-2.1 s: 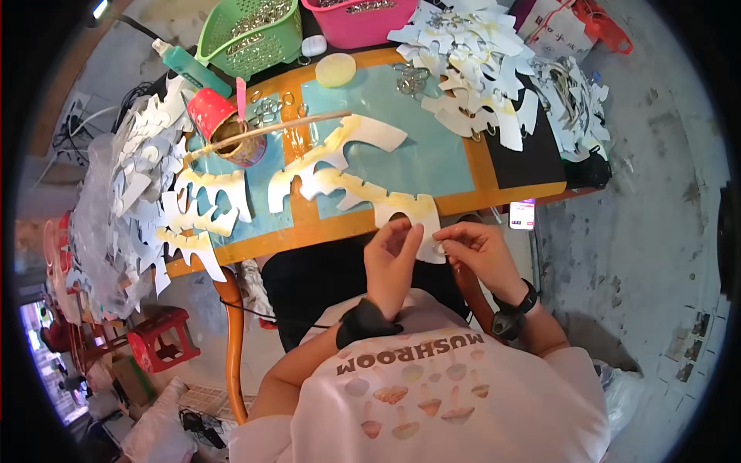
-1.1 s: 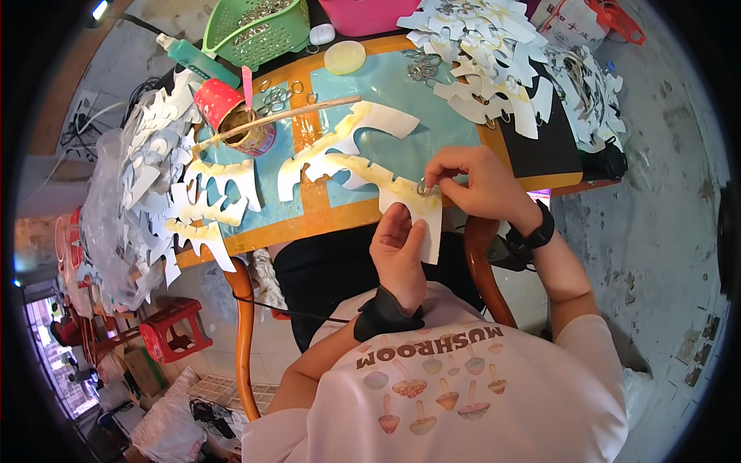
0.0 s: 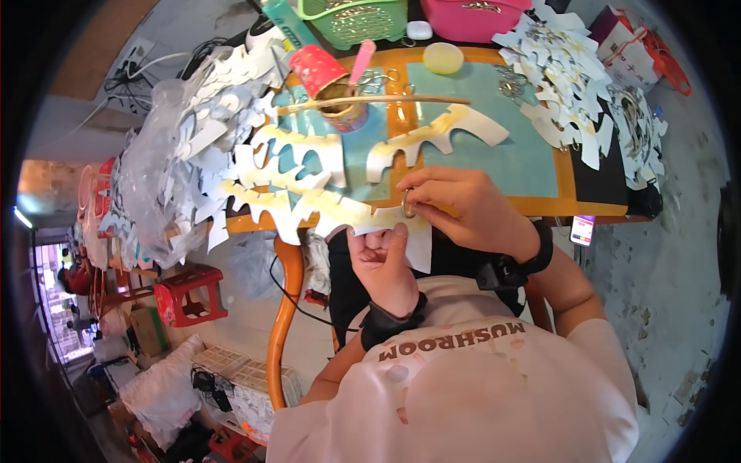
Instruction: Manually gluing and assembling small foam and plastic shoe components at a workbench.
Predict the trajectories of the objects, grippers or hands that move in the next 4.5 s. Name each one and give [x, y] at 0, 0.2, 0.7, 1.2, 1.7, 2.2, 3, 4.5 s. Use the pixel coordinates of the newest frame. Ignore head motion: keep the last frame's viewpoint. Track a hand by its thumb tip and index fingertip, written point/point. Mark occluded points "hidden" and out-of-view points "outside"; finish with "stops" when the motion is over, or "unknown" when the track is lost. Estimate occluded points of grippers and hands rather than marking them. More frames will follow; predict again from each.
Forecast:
white notched shoe piece with glue: [353, 215] [357, 216] [387, 191] [368, 192] [371, 183] [377, 189] [370, 200] [368, 203]
metal ring: [408, 205] [387, 205] [429, 182] [438, 181] [441, 173] [443, 178] [436, 181] [434, 178]
left hand: [402, 230]/[361, 204] [388, 229]/[354, 201] [431, 258]/[422, 227] [432, 200]/[424, 169] [434, 185]/[431, 158] [432, 203]/[441, 176] [425, 197]/[427, 177] [419, 211]/[422, 179]
right hand: [418, 212]/[415, 205] [397, 210]/[395, 203] [435, 180]/[438, 175] [445, 181]/[445, 174] [451, 192]/[450, 183] [457, 203]/[449, 191] [447, 188]/[436, 154] [449, 185]/[442, 173]

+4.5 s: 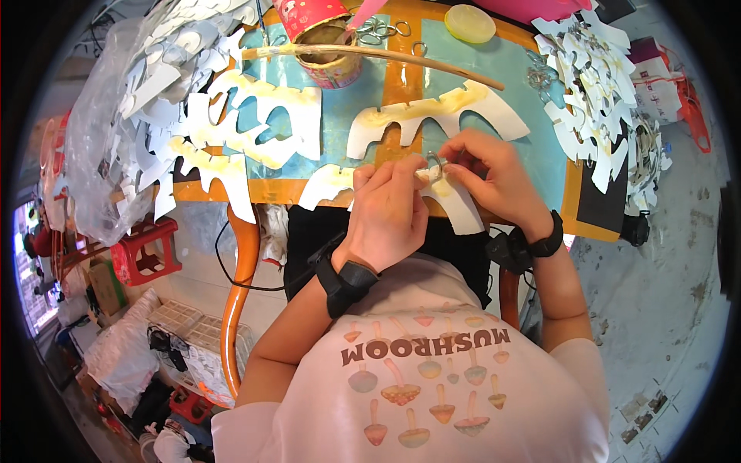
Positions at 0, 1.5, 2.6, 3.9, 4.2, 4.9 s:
white notched shoe piece with glue: [347, 179] [347, 183] [360, 178] [351, 186] [351, 190] [349, 205]
left hand: [408, 197]/[421, 164] [427, 190]/[429, 170] [424, 197]/[440, 177] [431, 181]/[433, 153] [431, 183]/[430, 154] [434, 184]/[428, 159]
right hand: [449, 174]/[445, 159] [447, 183]/[446, 174] [449, 182]/[459, 175] [450, 173]/[459, 171] [448, 171]/[458, 168] [452, 165]/[456, 142]

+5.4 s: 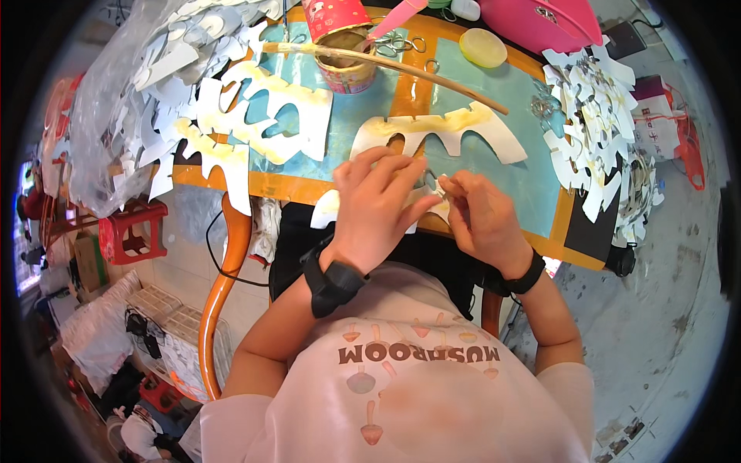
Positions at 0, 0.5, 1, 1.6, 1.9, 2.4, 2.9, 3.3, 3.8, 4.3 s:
white notched shoe piece with glue: [333, 205] [343, 199] [344, 191] [357, 175] [353, 173] [355, 174] [353, 174] [365, 179] [381, 187] [380, 187]
left hand: [419, 195]/[422, 172] [413, 202]/[424, 178] [416, 205]/[430, 181] [419, 210]/[430, 184] [427, 210]/[435, 197] [428, 210]/[437, 194] [425, 206]/[433, 195] [415, 214]/[424, 210] [409, 230]/[426, 210] [412, 229]/[429, 210]
right hand: [455, 202]/[452, 180] [453, 203]/[449, 183] [454, 209]/[451, 185] [451, 215]/[448, 192] [447, 206]/[450, 198] [452, 208]/[453, 198] [453, 205]/[455, 197] [454, 220]/[451, 207] [478, 220]/[475, 197] [450, 206]/[449, 184]

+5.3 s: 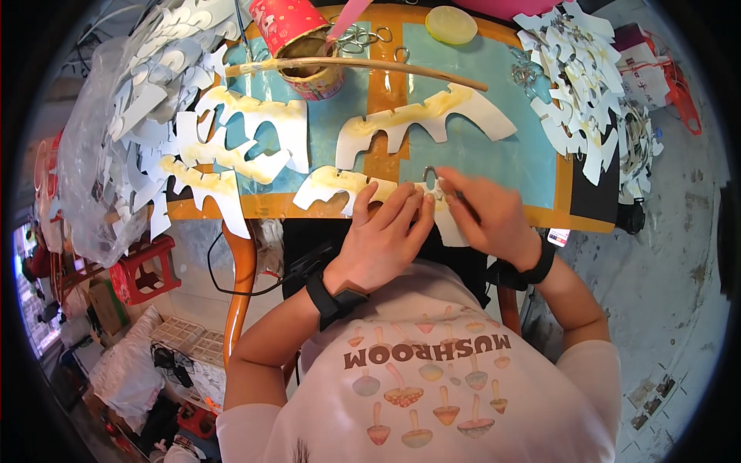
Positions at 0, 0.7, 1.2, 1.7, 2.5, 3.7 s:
white notched shoe piece with glue: [377, 189] [380, 189] [379, 189] [373, 185] [387, 167] [381, 187]
left hand: [412, 223]/[427, 199] [412, 221]/[429, 200] [411, 222]/[428, 199] [407, 219]/[421, 200] [385, 227]/[383, 208] [386, 212]/[373, 193]
right hand: [452, 198]/[440, 166] [441, 194]/[421, 167] [454, 205]/[436, 169] [464, 215]/[442, 193] [439, 168]/[442, 169] [523, 101]/[526, 98]

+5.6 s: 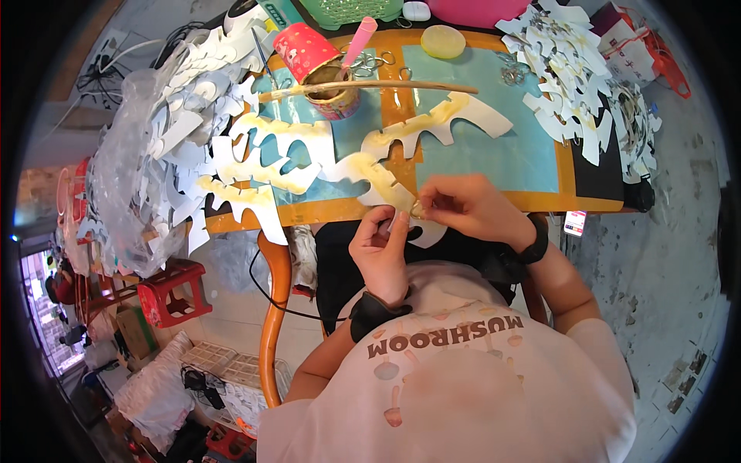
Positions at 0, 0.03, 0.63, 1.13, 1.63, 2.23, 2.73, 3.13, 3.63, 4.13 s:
white notched shoe piece with glue: [395, 194] [394, 194] [393, 198] [408, 202] [411, 187] stops
metal ring: [418, 208] [416, 208] [415, 197] [415, 186] [416, 175] stops
left hand: [402, 217]/[395, 209] [401, 216]/[394, 208] [403, 218]/[392, 202] [407, 222]/[408, 215] [416, 195]/[408, 165] [414, 191]/[407, 157] [412, 192]/[413, 154] [413, 190]/[410, 154] stops
right hand: [426, 218]/[426, 211] [425, 215]/[425, 209] [421, 206]/[422, 197] [432, 188]/[431, 185] [426, 181]/[427, 173] [423, 181]/[424, 176] [434, 176]/[427, 169] [610, 380]/[593, 425] [631, 449]/[612, 457] [428, 185]/[425, 175]

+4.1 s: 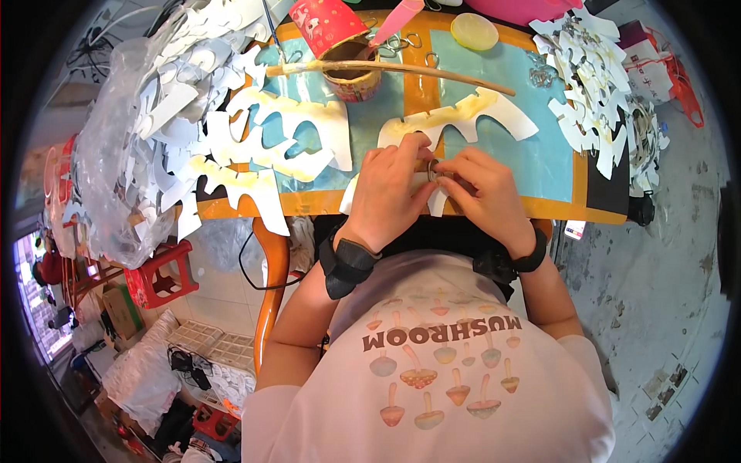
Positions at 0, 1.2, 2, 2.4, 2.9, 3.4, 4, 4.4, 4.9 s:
left hand: [428, 183]/[427, 146] [419, 192]/[427, 187] [423, 189]/[425, 187] [426, 188]/[426, 186] [425, 188]/[428, 184] [425, 187]/[425, 186] [421, 192]/[433, 187] [421, 189]/[426, 188] [423, 191]/[437, 180]
right hand: [446, 181]/[443, 170] [447, 185]/[441, 175] [459, 195]/[448, 180] [454, 184]/[444, 167] [453, 179]/[447, 166] [447, 185]/[444, 176] [456, 183]/[458, 175] [449, 182]/[456, 177] [449, 186]/[457, 181]

